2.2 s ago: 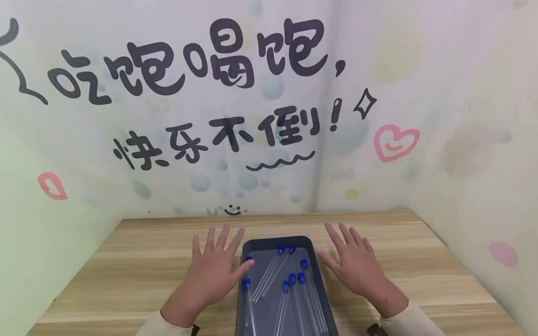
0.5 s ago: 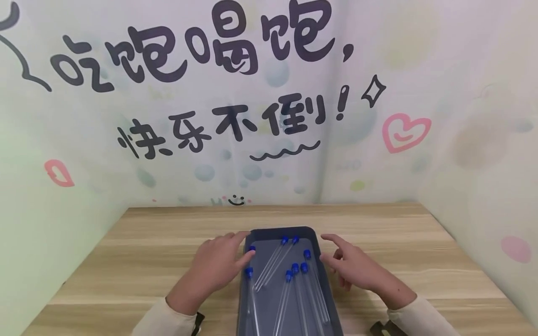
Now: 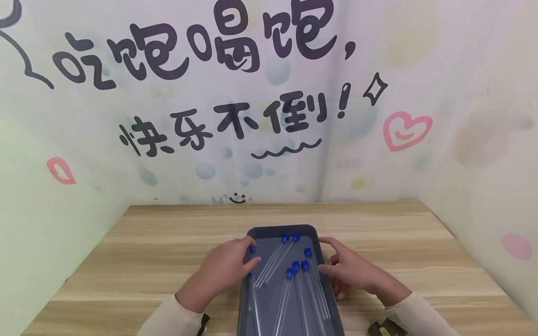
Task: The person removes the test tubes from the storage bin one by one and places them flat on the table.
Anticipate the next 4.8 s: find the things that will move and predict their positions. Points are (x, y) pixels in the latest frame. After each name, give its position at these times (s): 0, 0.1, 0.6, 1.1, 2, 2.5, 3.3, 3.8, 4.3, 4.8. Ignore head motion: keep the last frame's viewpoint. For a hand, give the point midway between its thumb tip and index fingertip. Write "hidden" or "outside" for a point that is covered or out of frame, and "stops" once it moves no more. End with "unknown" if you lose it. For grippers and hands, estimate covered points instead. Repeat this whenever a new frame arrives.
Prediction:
left hand: (257, 254) (255, 251) (249, 239) (251, 237) stops
right hand: (316, 250) (316, 251) (317, 250) (297, 239) (262, 241) (260, 259) (260, 266) (261, 268) (257, 277) (256, 276)

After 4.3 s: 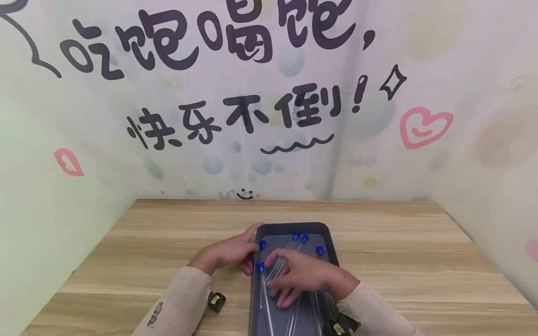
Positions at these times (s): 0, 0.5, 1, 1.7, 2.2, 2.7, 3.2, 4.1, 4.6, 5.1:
clear test tube with blue cap: (266, 301) (265, 299) (266, 296) (268, 288) (288, 269) (323, 261) (338, 251) (350, 254) (348, 265) (349, 267)
right hand: (267, 276) (265, 275) (263, 275) (265, 269) (287, 248) (321, 241) (336, 233) (345, 237) (341, 249) (340, 251)

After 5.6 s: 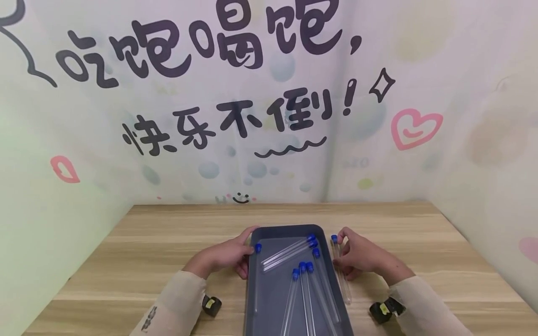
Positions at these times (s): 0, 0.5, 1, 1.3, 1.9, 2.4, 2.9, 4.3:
clear test tube with blue cap: (341, 269) (341, 269) (328, 267) stops
right hand: (334, 254) (335, 250) (334, 234) (324, 232) (300, 222) (283, 217) (267, 236) (260, 260)

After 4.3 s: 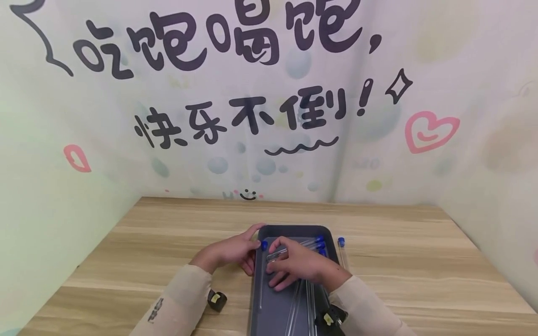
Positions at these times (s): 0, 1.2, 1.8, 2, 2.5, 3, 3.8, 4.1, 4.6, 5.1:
clear test tube with blue cap: (262, 277) (260, 273) (259, 271) (260, 270) (269, 265) (271, 253) (317, 243) (331, 245) (341, 246) (348, 253)
right hand: (268, 258) (262, 267) (261, 266) (261, 265) (266, 261) (268, 251) (313, 242) (327, 243) (337, 244) (343, 249)

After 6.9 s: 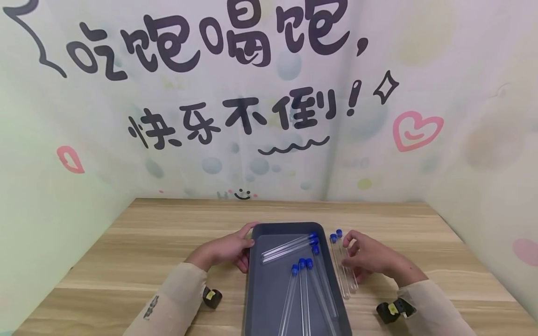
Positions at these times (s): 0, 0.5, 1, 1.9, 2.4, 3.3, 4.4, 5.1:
clear test tube with blue cap: (346, 261) (343, 262) (341, 263) (329, 264) stops
right hand: (341, 256) (341, 257) (341, 257) (336, 244) (322, 245) (312, 250) (287, 262) (278, 267)

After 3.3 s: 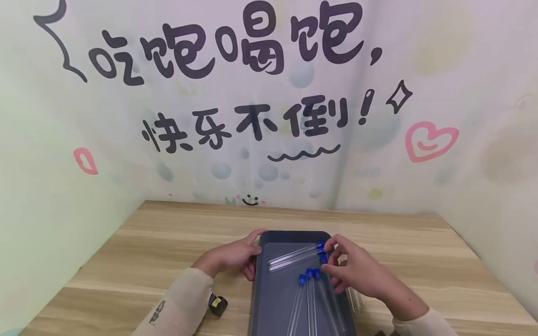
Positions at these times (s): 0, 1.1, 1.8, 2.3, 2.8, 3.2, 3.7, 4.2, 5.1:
clear test tube with blue cap: (296, 309) (296, 309) (296, 309) (285, 305) (296, 305) (298, 307) (300, 303) (311, 290) (353, 278)
right hand: (321, 259) (295, 270) (286, 275) (284, 277) (285, 280) (285, 279) (287, 269) (297, 245) (344, 234)

